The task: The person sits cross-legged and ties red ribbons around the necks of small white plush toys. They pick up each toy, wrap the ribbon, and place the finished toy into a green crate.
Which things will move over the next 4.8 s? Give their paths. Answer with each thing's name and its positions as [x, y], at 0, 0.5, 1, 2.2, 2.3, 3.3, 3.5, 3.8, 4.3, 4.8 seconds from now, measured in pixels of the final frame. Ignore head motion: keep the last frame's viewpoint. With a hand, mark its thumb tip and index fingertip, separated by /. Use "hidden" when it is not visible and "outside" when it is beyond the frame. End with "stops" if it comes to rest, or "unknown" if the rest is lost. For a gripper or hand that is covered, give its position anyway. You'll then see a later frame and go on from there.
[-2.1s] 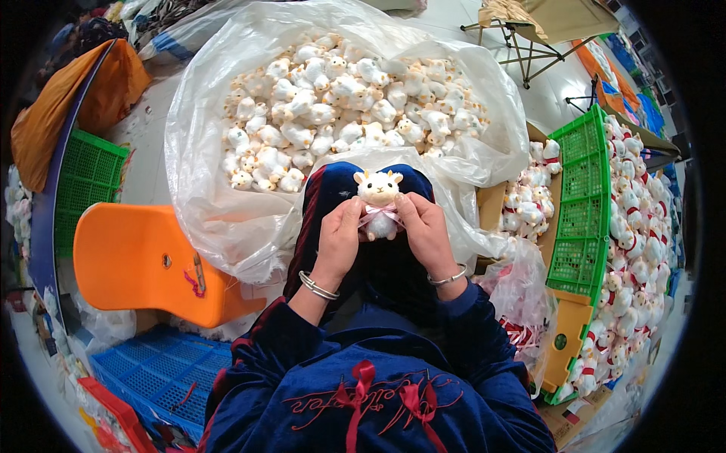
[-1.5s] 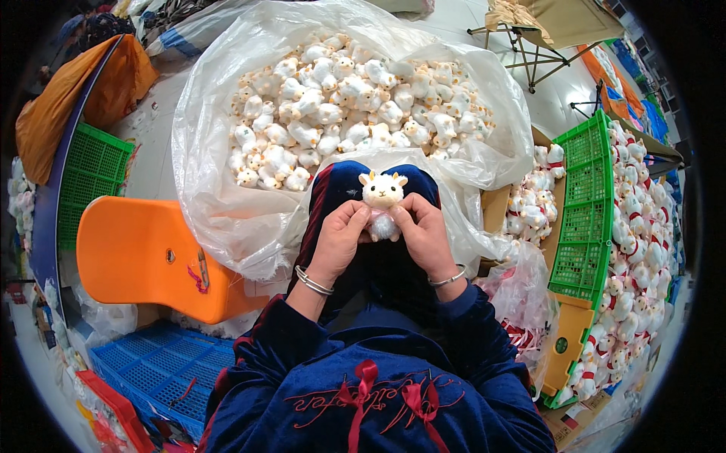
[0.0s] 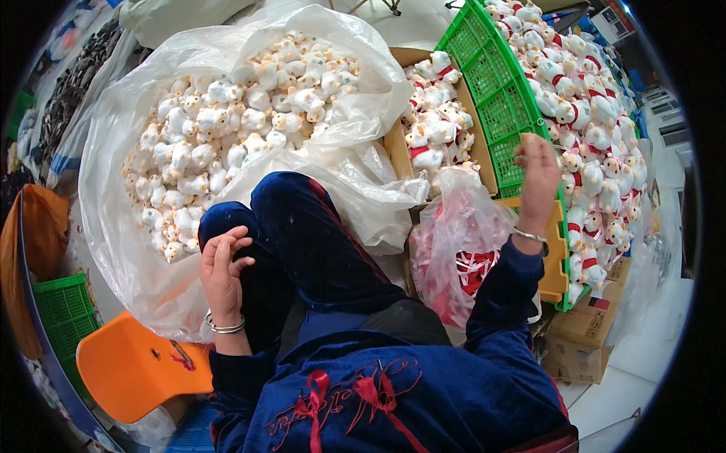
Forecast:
white plush toy with hanging loop: hidden hidden hidden [230, 230] [220, 222] [266, 232] [280, 228] [277, 229] [290, 236] [273, 238]
red ribbon with pale pink ends: hidden hidden [229, 213] [236, 221] [224, 213] [203, 208] [217, 224] [178, 218] [282, 228] [286, 230]
left hand: [222, 241]/[232, 235] [193, 231]/[203, 229] [218, 205]/[215, 206] [237, 235]/[236, 232] [227, 223]/[224, 221] [191, 226]/[207, 208] [211, 234]/[210, 218] [189, 231]/[166, 204] [253, 252]/[251, 240] [252, 263]/[253, 252]
right hand: [526, 139]/[518, 137] [371, 199]/[374, 199] [344, 178]/[347, 182] [307, 163]/[309, 169] [307, 163]/[309, 168] [269, 257]/[261, 211] [289, 236]/[270, 214] [289, 210]/[258, 219] [295, 215]/[269, 218] [280, 216]/[259, 212]

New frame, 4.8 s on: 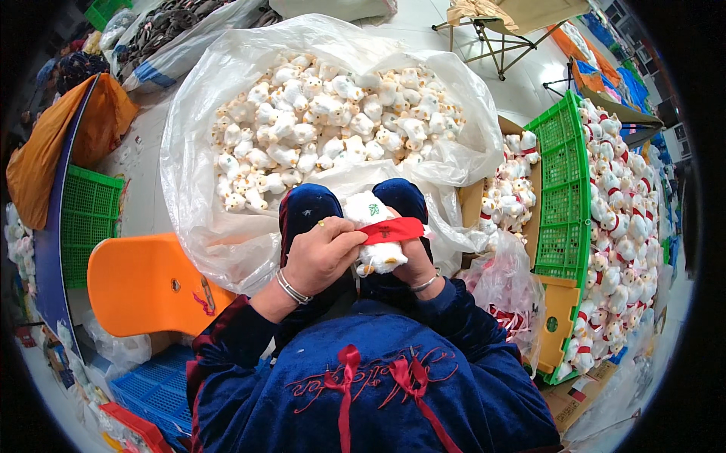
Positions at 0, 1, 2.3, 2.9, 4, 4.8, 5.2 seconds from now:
white plush toy with hanging loop: [375, 232] [353, 228] [372, 218] stops
red ribbon with pale pink ends: [391, 230] [374, 209] [361, 222] [380, 205] [370, 199] [376, 203] [355, 206]
left hand: [354, 245]/[364, 236] [358, 239]/[351, 217] [365, 230]/[358, 228] [364, 207]/[361, 209] [377, 207]/[376, 200] stops
right hand: [392, 217]/[371, 207] [369, 216]/[365, 204] [384, 212]/[387, 213] [381, 206]/[383, 205] [367, 197]/[364, 191] [382, 209]/[379, 204] [372, 196]/[366, 194]

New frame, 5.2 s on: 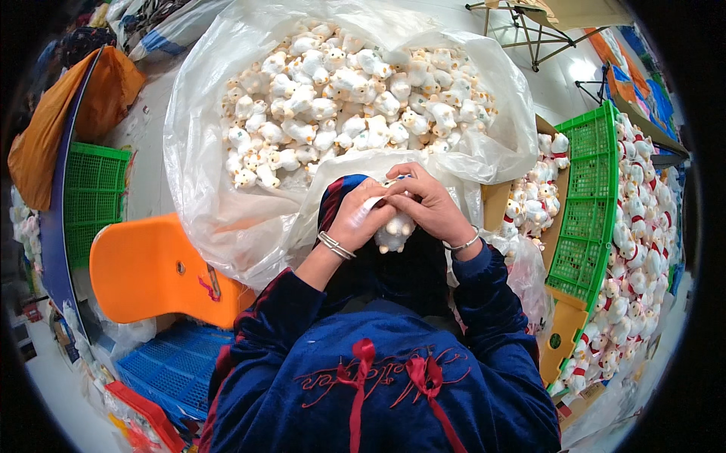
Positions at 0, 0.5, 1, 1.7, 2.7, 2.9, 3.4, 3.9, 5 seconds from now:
red ribbon with pale pink ends: [377, 204] [387, 197] [401, 193] [392, 203] [401, 203] [401, 204] [400, 205] [397, 203] [399, 218]
left hand: [397, 206]/[399, 199] [397, 204]/[396, 204] [393, 199]/[394, 195] [396, 200]/[397, 198] [392, 213]/[393, 207] [394, 213]/[394, 207] [393, 213]/[393, 207] [385, 219]/[384, 213] [395, 214]/[392, 215]
right hand: [396, 197]/[390, 192] [403, 190]/[400, 198] [411, 191]/[411, 196] [399, 199]/[408, 194] [435, 165]/[433, 183] [412, 185]/[414, 200] [406, 192]/[409, 206] [421, 185]/[424, 195] [400, 215]/[401, 211]

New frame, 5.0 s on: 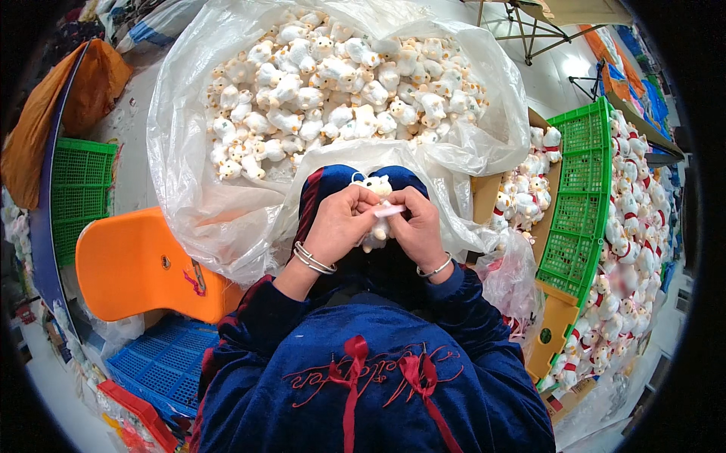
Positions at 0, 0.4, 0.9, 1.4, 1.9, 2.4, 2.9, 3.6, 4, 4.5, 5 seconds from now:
right hand: [386, 207]/[387, 203] [385, 208]/[383, 204] [394, 197]/[390, 202] [399, 203]/[404, 209] [406, 213]/[405, 218] [398, 205]/[395, 190] [401, 211]/[398, 200] [398, 207]/[392, 196] [398, 202]/[396, 199] [395, 199]/[396, 198] [388, 197]/[392, 196]

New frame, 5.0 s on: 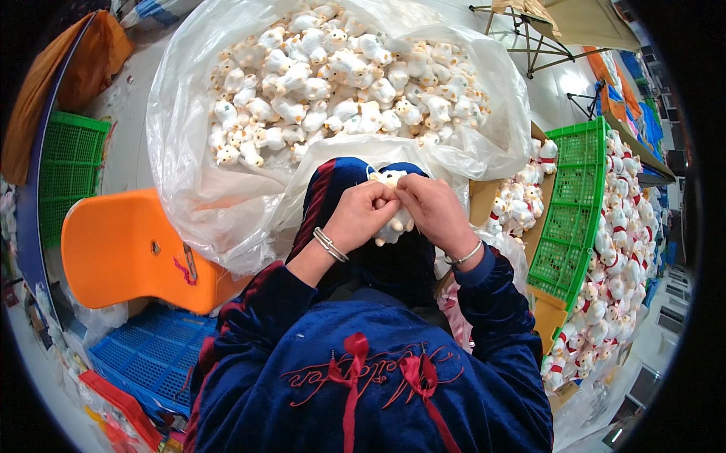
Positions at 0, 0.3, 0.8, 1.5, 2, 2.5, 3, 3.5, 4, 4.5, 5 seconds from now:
right hand: [400, 192]/[403, 192] [403, 204]/[404, 201] [401, 206]/[407, 201] [401, 205]/[408, 202] [400, 206]/[405, 201] [404, 208]/[408, 202] [409, 211]/[415, 206] [421, 194]/[423, 189] [432, 213]/[438, 220] [411, 200]/[411, 202] [414, 200]/[414, 202]

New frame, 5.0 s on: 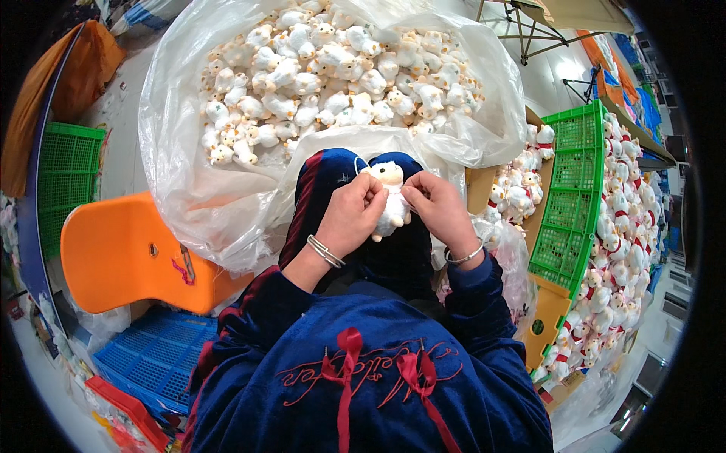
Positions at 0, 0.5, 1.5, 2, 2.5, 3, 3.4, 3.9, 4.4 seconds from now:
white plush toy with hanging loop: [389, 199] [391, 200] [385, 204] [371, 207] stops
red ribbon with pale pink ends: [395, 190] [399, 198] [389, 208] [377, 211] [376, 211] [374, 211] [380, 210] [374, 211] [376, 202]
left hand: [386, 194]/[377, 196] [392, 208]/[380, 208] [385, 222]/[376, 220] [372, 212]/[363, 214] [365, 211]/[363, 218] [365, 206]/[363, 216] [368, 208]/[364, 213] [366, 212]/[363, 222] [370, 205]/[364, 210]
right hand: [405, 189]/[407, 192] [408, 202]/[414, 204] [399, 202]/[401, 207] [383, 212]/[385, 216] [387, 208]/[390, 215] [383, 211]/[386, 217] [388, 205]/[391, 215] [391, 206]/[392, 215] [387, 204]/[388, 207]

